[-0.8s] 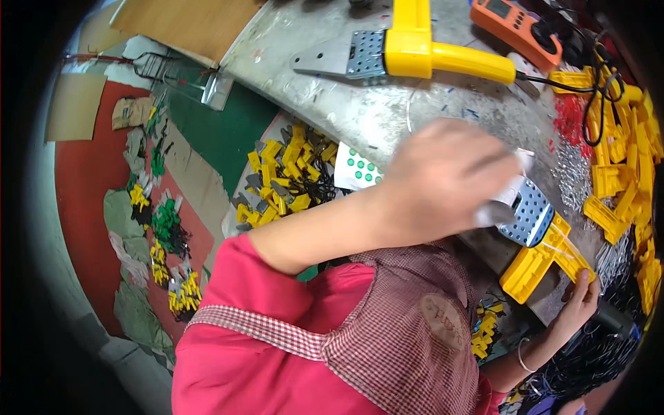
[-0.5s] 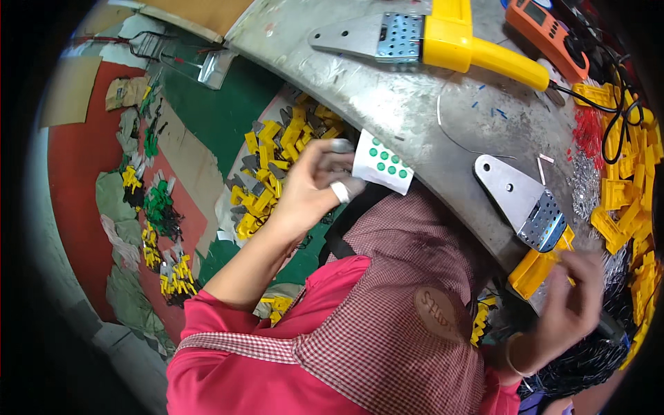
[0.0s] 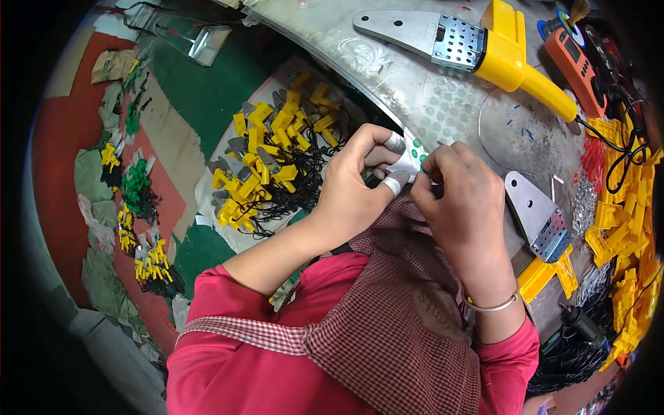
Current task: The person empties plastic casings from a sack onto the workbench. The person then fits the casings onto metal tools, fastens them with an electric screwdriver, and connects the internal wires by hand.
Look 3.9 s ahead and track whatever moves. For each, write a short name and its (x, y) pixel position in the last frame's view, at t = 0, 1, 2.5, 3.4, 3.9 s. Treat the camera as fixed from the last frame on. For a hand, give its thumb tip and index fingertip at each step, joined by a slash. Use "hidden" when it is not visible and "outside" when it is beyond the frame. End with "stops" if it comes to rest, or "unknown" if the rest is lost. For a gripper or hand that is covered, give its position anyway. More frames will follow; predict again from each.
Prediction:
assembled yellow welding tool with metal plate and cord: (496, 56) (492, 65) (229, 213) hidden hidden
metal heating plate with open yellow casing: (551, 257) (551, 257) (551, 257) (548, 249) (529, 210)
left hand: (401, 176)/(393, 145) (378, 111)/(370, 74) (258, 230)/(256, 219) (498, 243)/(552, 206) (482, 207)/(536, 168)
right hand: (423, 177)/(435, 173) (555, 66)/(554, 67) (553, 231)/(545, 175) (578, 396)/(581, 393) (576, 374)/(568, 378)

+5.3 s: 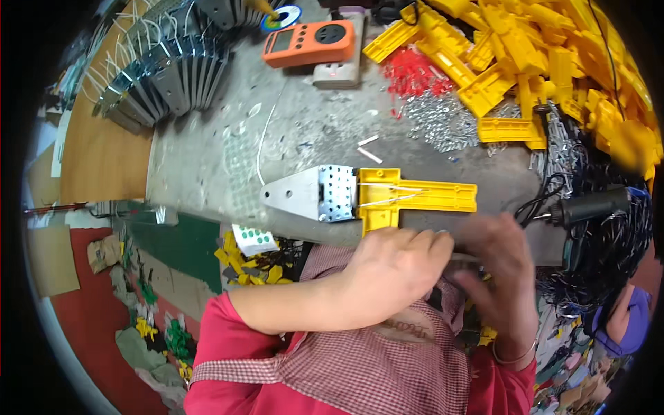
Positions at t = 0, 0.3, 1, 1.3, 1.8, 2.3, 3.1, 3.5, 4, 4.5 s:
black power cord with blue and brown leads: (539, 199) (532, 196) (531, 197) (531, 195) (530, 196) (524, 194) (537, 185) (534, 188) (529, 192) (532, 196)
short white insulating sleeve: (369, 155) (369, 155) (385, 152) (386, 157) (385, 161) (393, 188) (470, 176) (464, 176) (455, 185) (466, 184)
short white insulating sleeve: (368, 140) (368, 140) hidden hidden hidden hidden (382, 143) (388, 146) (392, 156) (396, 166)
left hand: (422, 264)/(430, 244) (405, 235)/(412, 219) (387, 157)/(383, 126) (390, 163)/(374, 122) (381, 165)/(365, 119) (395, 193)/(381, 141) (363, 150)/(390, 128) (396, 155)/(384, 109) (390, 171)/(408, 124) (407, 172)/(371, 104)
right hand: (500, 246)/(511, 214) (450, 238)/(456, 233) (441, 184)/(443, 195) (436, 181)/(443, 195) (430, 190)/(438, 200) (418, 197)/(422, 200) (450, 171)/(456, 184) (444, 170)/(451, 184) (436, 180)/(444, 194) (445, 182)/(444, 192)

